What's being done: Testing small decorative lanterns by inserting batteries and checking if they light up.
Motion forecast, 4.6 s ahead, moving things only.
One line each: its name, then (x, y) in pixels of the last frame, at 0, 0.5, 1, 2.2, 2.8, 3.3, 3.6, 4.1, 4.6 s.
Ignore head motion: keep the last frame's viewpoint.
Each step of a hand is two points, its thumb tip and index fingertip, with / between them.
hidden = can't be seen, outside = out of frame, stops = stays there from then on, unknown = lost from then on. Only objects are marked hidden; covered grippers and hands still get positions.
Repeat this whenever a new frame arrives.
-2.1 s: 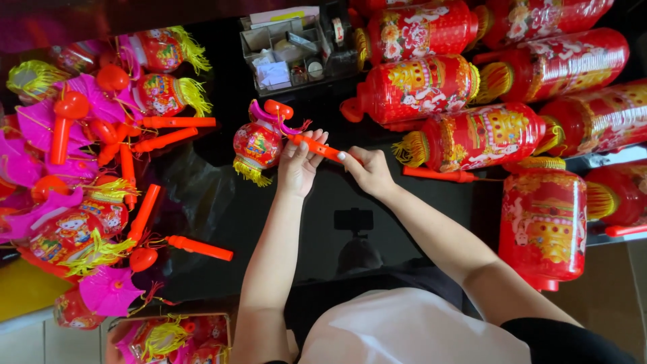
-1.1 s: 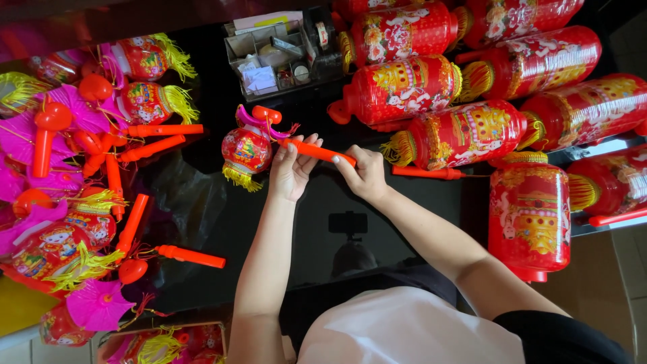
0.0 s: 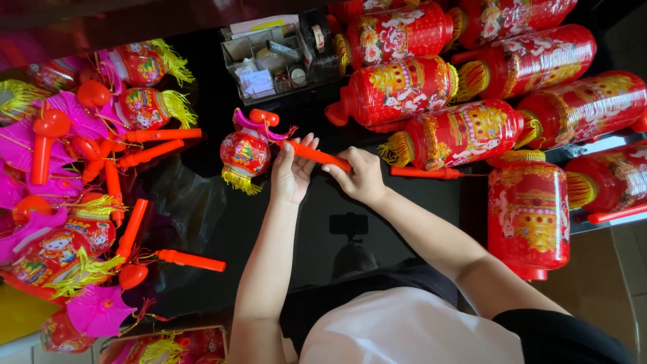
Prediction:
small red lantern with pink roof: (245, 154) (245, 154) (245, 154) (272, 149) (271, 145) (268, 145) (263, 143) stops
red tubular lantern handle: (323, 158) (322, 159) (320, 160) (334, 164) (339, 154) (331, 166) (333, 157) (337, 155) (332, 173)
blue and white battery: hidden hidden hidden hidden (308, 167) (313, 160) (317, 156) (323, 147) hidden
blue and white battery: hidden hidden hidden hidden (316, 170) hidden hidden hidden (335, 150)
left hand: (287, 143)/(298, 140) (287, 142)/(298, 139) (281, 142)/(295, 139) (307, 142)/(324, 155) (301, 139)/(317, 146) (303, 147)/(319, 145) (297, 142)/(308, 138) (301, 145)/(306, 138) (299, 150)/(309, 135)
right hand: (327, 165)/(338, 159) (327, 166)/(335, 161) (322, 170)/(324, 158) (341, 156)/(339, 144) (332, 159)/(336, 148) (322, 176)/(322, 154) (331, 165)/(331, 144) (328, 156)/(330, 143) (329, 186)/(326, 179)

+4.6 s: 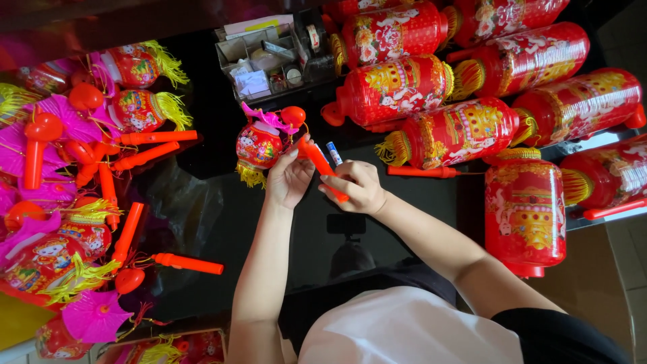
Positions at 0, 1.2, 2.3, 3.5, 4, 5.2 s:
small red lantern with pink roof: (259, 148) (228, 152) (222, 154) stops
red tubular lantern handle: (329, 174) (318, 164) (319, 163) stops
left hand: (295, 151)/(305, 136) (288, 148)/(286, 139) (293, 148)/(286, 139) (300, 150)/(291, 138) stops
right hand: (325, 187)/(322, 180) (321, 170)/(327, 165) (320, 171)/(324, 156) stops

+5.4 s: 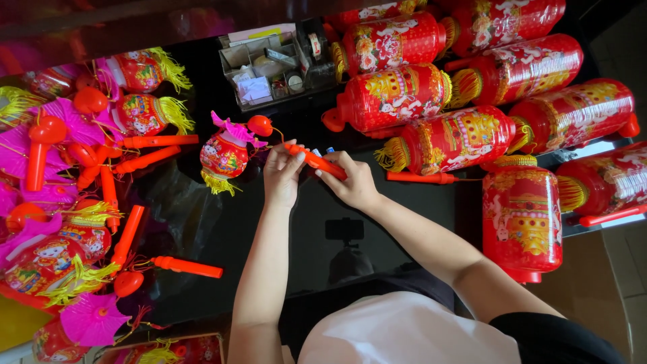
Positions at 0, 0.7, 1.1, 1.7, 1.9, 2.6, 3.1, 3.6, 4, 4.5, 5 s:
small red lantern with pink roof: (223, 157) (223, 157) (223, 157) (223, 157) (223, 157) (228, 156) (236, 160) (330, 251) (318, 214) (303, 183) (317, 197)
red tubular lantern handle: (323, 166) (323, 163) (323, 164) (322, 164) (322, 167) (325, 168) (326, 185) (385, 197) (370, 170) (353, 181) (358, 187)
left hand: (303, 154)/(294, 142) (303, 154)/(295, 142) (304, 155)/(295, 143) (306, 155)/(296, 143) (306, 156)/(298, 144) (309, 163)/(301, 142) (315, 175)/(281, 129) (277, 287)/(250, 237) (325, 241)/(310, 195) (310, 202)/(295, 174) (325, 218)/(300, 174)
right hand: (322, 170)/(324, 158) (321, 170)/(325, 158) (319, 172)/(325, 156) (321, 170)/(325, 161) (320, 175)/(325, 162) (322, 174)/(326, 165) (326, 193)/(331, 175) (385, 206)/(369, 194) (371, 166)/(359, 159) (349, 174)/(348, 180) (342, 187)/(343, 175)

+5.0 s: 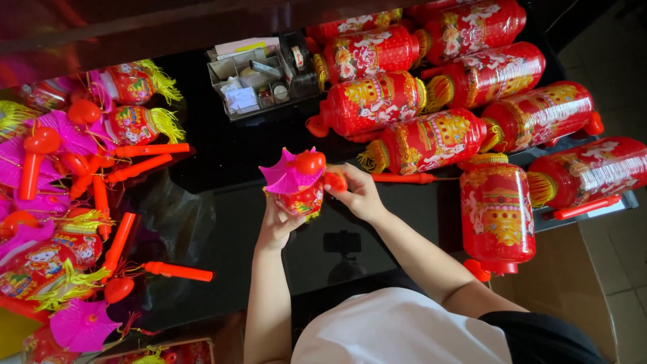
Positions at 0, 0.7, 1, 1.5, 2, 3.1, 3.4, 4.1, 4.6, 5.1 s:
small red lantern with pink roof: (299, 195) (299, 186) (301, 191) (291, 209) (181, 340) (159, 363) hidden hidden hidden hidden
red tubular lantern handle: (336, 182) (329, 182) (336, 187) (319, 190) (185, 301) (195, 346) stops
small red lantern with pink roof and handle: (28, 271) (28, 271) (28, 271) (28, 271) (28, 271) (28, 271) (28, 271) (159, 268) (222, 267) (269, 164)
left hand: (308, 215)/(284, 174) (319, 212)/(280, 192) (316, 216)/(291, 191) (295, 223)/(286, 205) (181, 359)/(177, 350) (123, 333)/outside (99, 233)/outside unknown
right hand: (323, 184)/(323, 173) (336, 217)/(321, 183) (329, 196)/(327, 168) (316, 196)/(314, 204) (189, 314)/(186, 316) (215, 349)/(172, 337) (255, 270)/(242, 259) (308, 192)/(307, 173) (324, 224)/(357, 156) (359, 163)/(311, 127)

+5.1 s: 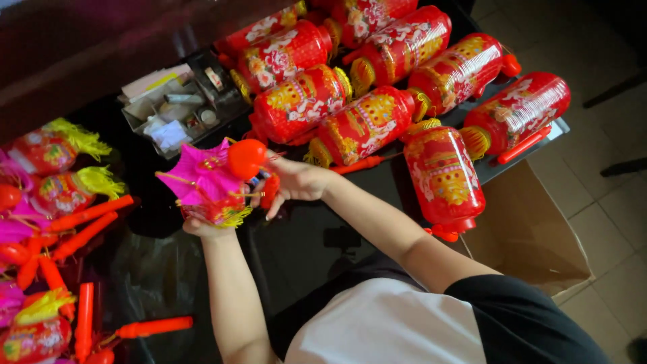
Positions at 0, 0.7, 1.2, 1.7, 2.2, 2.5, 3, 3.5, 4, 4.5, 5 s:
small red lantern with pink roof and handle: (215, 200) (235, 197) (244, 198) (238, 197) (235, 197) (234, 200) (234, 201) (231, 199) (229, 196) (239, 202) (242, 183)
left hand: (162, 238)/(135, 208) (240, 227)/(240, 175) (239, 221)/(246, 179) (230, 220)/(237, 176) (226, 219)/(234, 180) (225, 219)/(232, 180) (227, 220)/(234, 180) (227, 218)/(233, 179) (217, 211)/(230, 176) (230, 209)/(232, 177) (223, 191)/(221, 168)
right hand: (302, 175)/(247, 151) (269, 186)/(251, 172) (268, 198)/(248, 176) (270, 194)/(250, 173) (264, 196)/(248, 170) (266, 194)/(249, 170) (272, 170)/(254, 152) (270, 187)/(249, 158) (270, 195)/(247, 159) (262, 216)/(240, 175) (259, 197)/(253, 159)

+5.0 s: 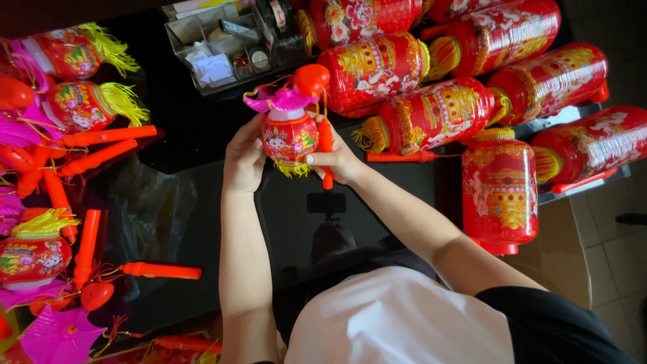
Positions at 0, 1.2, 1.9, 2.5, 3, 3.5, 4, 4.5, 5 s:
small red lantern with pink roof and handle: (289, 138) (293, 147) (287, 163) (287, 177) (284, 181) (290, 154) (282, 144) (281, 141) (284, 148)
left hand: (262, 140)/(264, 113) (214, 145)/(242, 153) (232, 128)/(230, 136) (239, 140)/(242, 141) (236, 141)/(239, 145) (198, 140)/(220, 105) (276, 168)/(285, 130) (277, 169)/(281, 130) (284, 180)/(289, 137)
right hand: (301, 157)/(302, 112) (305, 169)/(306, 116) (297, 189)/(293, 134) (306, 198)/(285, 147) (304, 199)/(282, 149) (312, 174)/(297, 120) (300, 163)/(293, 111) (297, 161)/(289, 113) (302, 164)/(292, 123)

